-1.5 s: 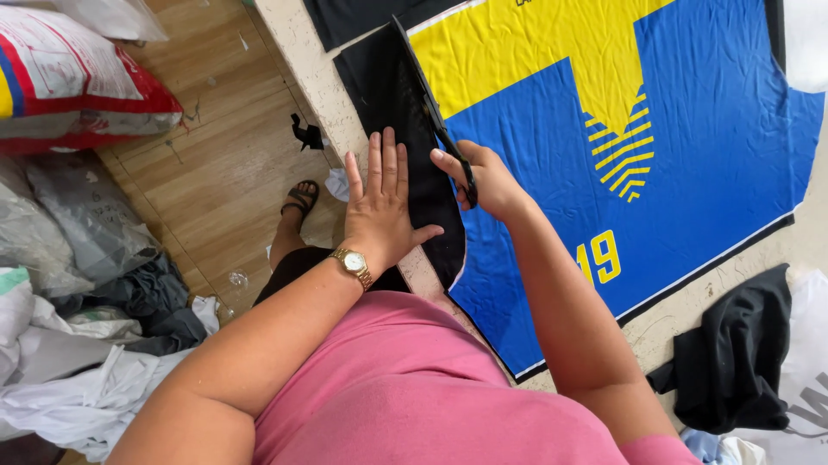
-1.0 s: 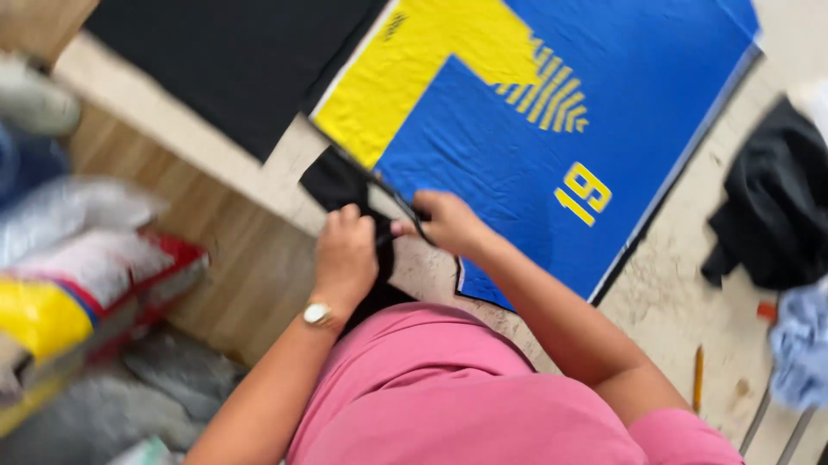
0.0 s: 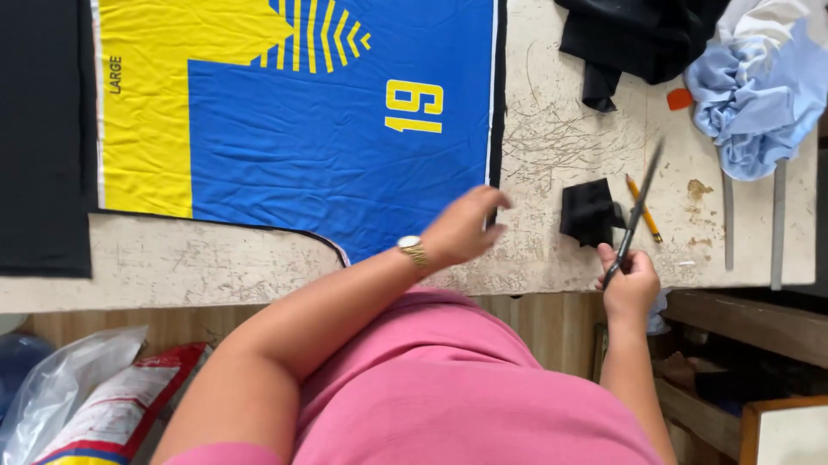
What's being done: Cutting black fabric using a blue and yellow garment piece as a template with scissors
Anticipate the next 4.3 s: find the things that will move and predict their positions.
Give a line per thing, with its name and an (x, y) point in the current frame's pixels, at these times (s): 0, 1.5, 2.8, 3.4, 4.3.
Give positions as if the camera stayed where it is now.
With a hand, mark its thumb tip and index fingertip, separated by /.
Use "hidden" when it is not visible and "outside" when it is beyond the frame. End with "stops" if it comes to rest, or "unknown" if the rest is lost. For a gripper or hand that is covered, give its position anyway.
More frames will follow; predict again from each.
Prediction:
black tailor scissors: (638, 211) (586, 196) stops
blue and yellow garment piece: (304, 90) (314, 89) outside outside (304, 8)
black fabric panel: (498, 97) (481, 103) (311, 87) (315, 98) (305, 123)
left hand: (501, 231)/(511, 209) (152, 199)/(147, 196) (259, 119)/(241, 64) (177, 147)/(178, 137) (227, 164)/(227, 142)
right hand: (602, 244)/(613, 259) (477, 226)/(493, 228) (377, 128)/(400, 79) (464, 155)/(463, 146) (421, 156)/(430, 142)

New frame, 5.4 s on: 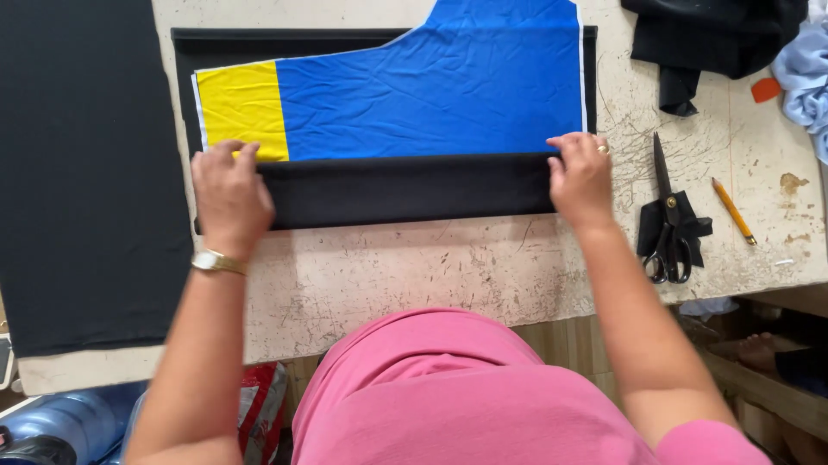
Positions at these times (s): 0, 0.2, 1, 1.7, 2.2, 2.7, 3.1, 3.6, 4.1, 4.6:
black tailor scissors: (668, 211) (668, 211) (668, 211) (668, 211) (668, 211) (668, 211) (667, 206) (668, 209) (673, 226) (647, 253)
blue and yellow garment piece: (401, 101) (406, 100) (413, 138) (426, 109) (438, 171) (428, 202) (429, 199) (431, 178) (416, 160) (429, 172)
black fabric panel: (401, 189) (402, 188) (411, 206) (382, 154) (400, 231) (408, 271) (421, 270) (402, 228) (381, 205) (381, 205)
left hand: (256, 176)/(256, 147) (386, 215)/(382, 175) (223, 213)/(238, 200) (292, 150)/(258, 115) (312, 246)/(269, 217) (365, 274)/(299, 250) (394, 261)/(325, 242) (364, 198)/(318, 132) (546, 147)/(512, 142) (452, 206)/(453, 211)
right hand: (550, 159)/(548, 146) (437, 219)/(442, 177) (603, 199)/(589, 193) (538, 228)/(541, 210) (579, 264)/(566, 253) (649, 259)/(660, 246) (664, 255)/(676, 244) (663, 266)/(673, 251) (663, 274)/(683, 274) (651, 309)/(660, 301)

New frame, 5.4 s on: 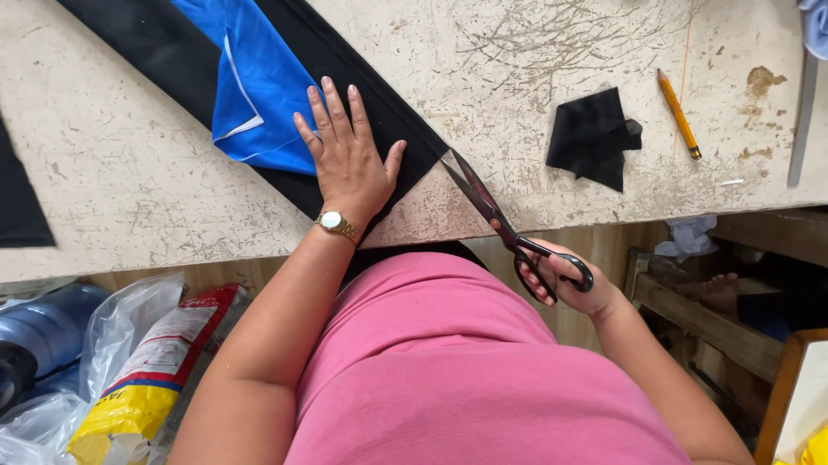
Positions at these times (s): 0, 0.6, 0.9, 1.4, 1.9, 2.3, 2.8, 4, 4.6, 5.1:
black tailor scissors: (498, 225) (484, 199) (482, 187) (468, 181) (480, 183) (476, 177) (469, 164) (403, 88) (347, 25) outside
left hand: (406, 141)/(352, 86) (418, 154)/(351, 85) (420, 156)/(351, 85) (419, 159)/(349, 86) (422, 164)/(350, 85) (426, 162)/(350, 85) stops
right hand: (550, 258)/(505, 242) (543, 221)/(507, 240) (547, 207)/(504, 232) (538, 189)/(499, 225) (552, 193)/(513, 228) (547, 186)/(508, 221) (532, 178)/(500, 207) (468, 84)/(439, 132) (408, 16)/(390, 69) outside/(336, 8)

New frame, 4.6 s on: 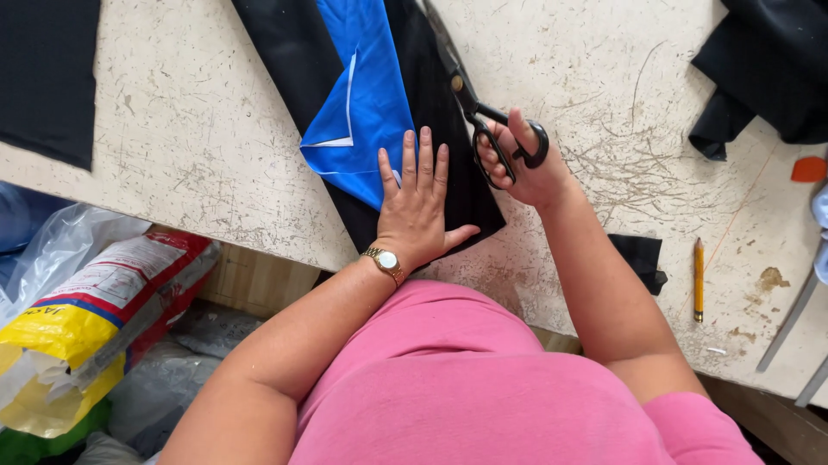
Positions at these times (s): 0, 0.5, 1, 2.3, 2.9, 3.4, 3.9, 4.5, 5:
black tailor scissors: (462, 88) (439, 21) (524, 75) (634, 179) stops
blue and yellow garment piece: (362, 103) (362, 103) (362, 103) (371, 144) (362, 148) (432, 154) (438, 150) (418, 139) (413, 145)
black fabric panel: (298, 80) (298, 80) (298, 80) (315, 180) (304, 189) (365, 211) (365, 211) (345, 203) (343, 201)
left hand: (478, 233)/(445, 144) (480, 229)/(444, 143) (476, 230)/(443, 144) (331, 249)/(320, 191) (393, 219)/(419, 203) (433, 109)/(432, 99) (461, 59)/(494, 52) (311, 145)/(264, 96) (267, 122)/(202, 75)
right hand: (521, 109)/(481, 140) (483, 36)/(464, 77) (507, 127)/(526, 132) (528, 216)/(553, 187) (481, 236)/(484, 221) (560, 169)/(579, 169) (588, 135)/(595, 131) (443, 156)/(468, 99) (623, 221)/(641, 197)

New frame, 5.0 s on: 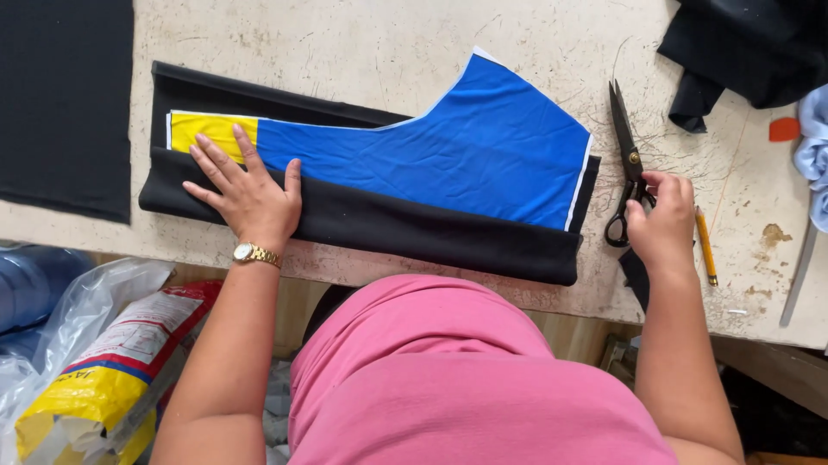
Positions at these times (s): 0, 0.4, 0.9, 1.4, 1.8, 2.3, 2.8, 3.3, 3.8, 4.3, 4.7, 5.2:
black tailor scissors: (633, 163) (633, 164) (635, 166) (541, 105) (507, 79) (492, 92) (479, 100) (470, 109) (459, 117) (438, 125) (426, 128) (404, 131)
blue and yellow garment piece: (427, 161) (430, 161) (429, 161) (407, 164) stops
black fabric panel: (369, 222) (368, 221) (363, 221) (323, 215) stops
left hand: (295, 159)/(234, 126) (296, 157)/(233, 124) (294, 158)/(229, 125) (463, 198)/(441, 139) (464, 195)/(442, 135) (464, 195)/(443, 136) (463, 193)/(443, 135) (462, 194)/(442, 137) (458, 195)/(438, 137) (460, 191)/(430, 160) (361, 188)/(338, 179) (350, 200)/(338, 182)
right hand: (632, 201)/(644, 178) (634, 216)/(646, 203) (646, 226)/(639, 206) (597, 136)/(593, 130) (566, 79)/(566, 74) (552, 97)/(545, 84) (539, 108)/(540, 91) (527, 122)/(530, 102) (513, 131)/(514, 115) (488, 149)/(496, 131) (470, 159)/(485, 137) (443, 162)/(461, 141)

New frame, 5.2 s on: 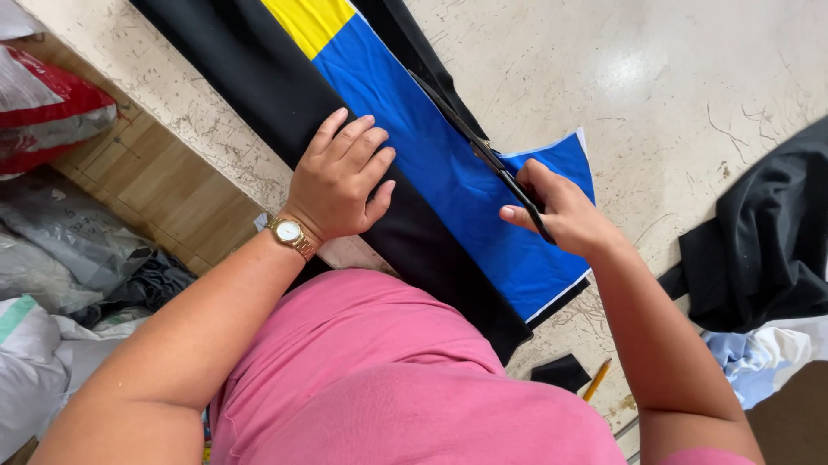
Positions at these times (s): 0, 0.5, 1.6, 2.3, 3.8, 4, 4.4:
black tailor scissors: (483, 150) (464, 134) (431, 97) (402, 58) outside outside outside
right hand: (499, 211)/(520, 199) (479, 199)/(505, 188) (442, 161)/(469, 156) (417, 127)/(446, 123) (369, 64)/(415, 59) (346, 47)/(398, 43) (347, 69)/(409, 67)

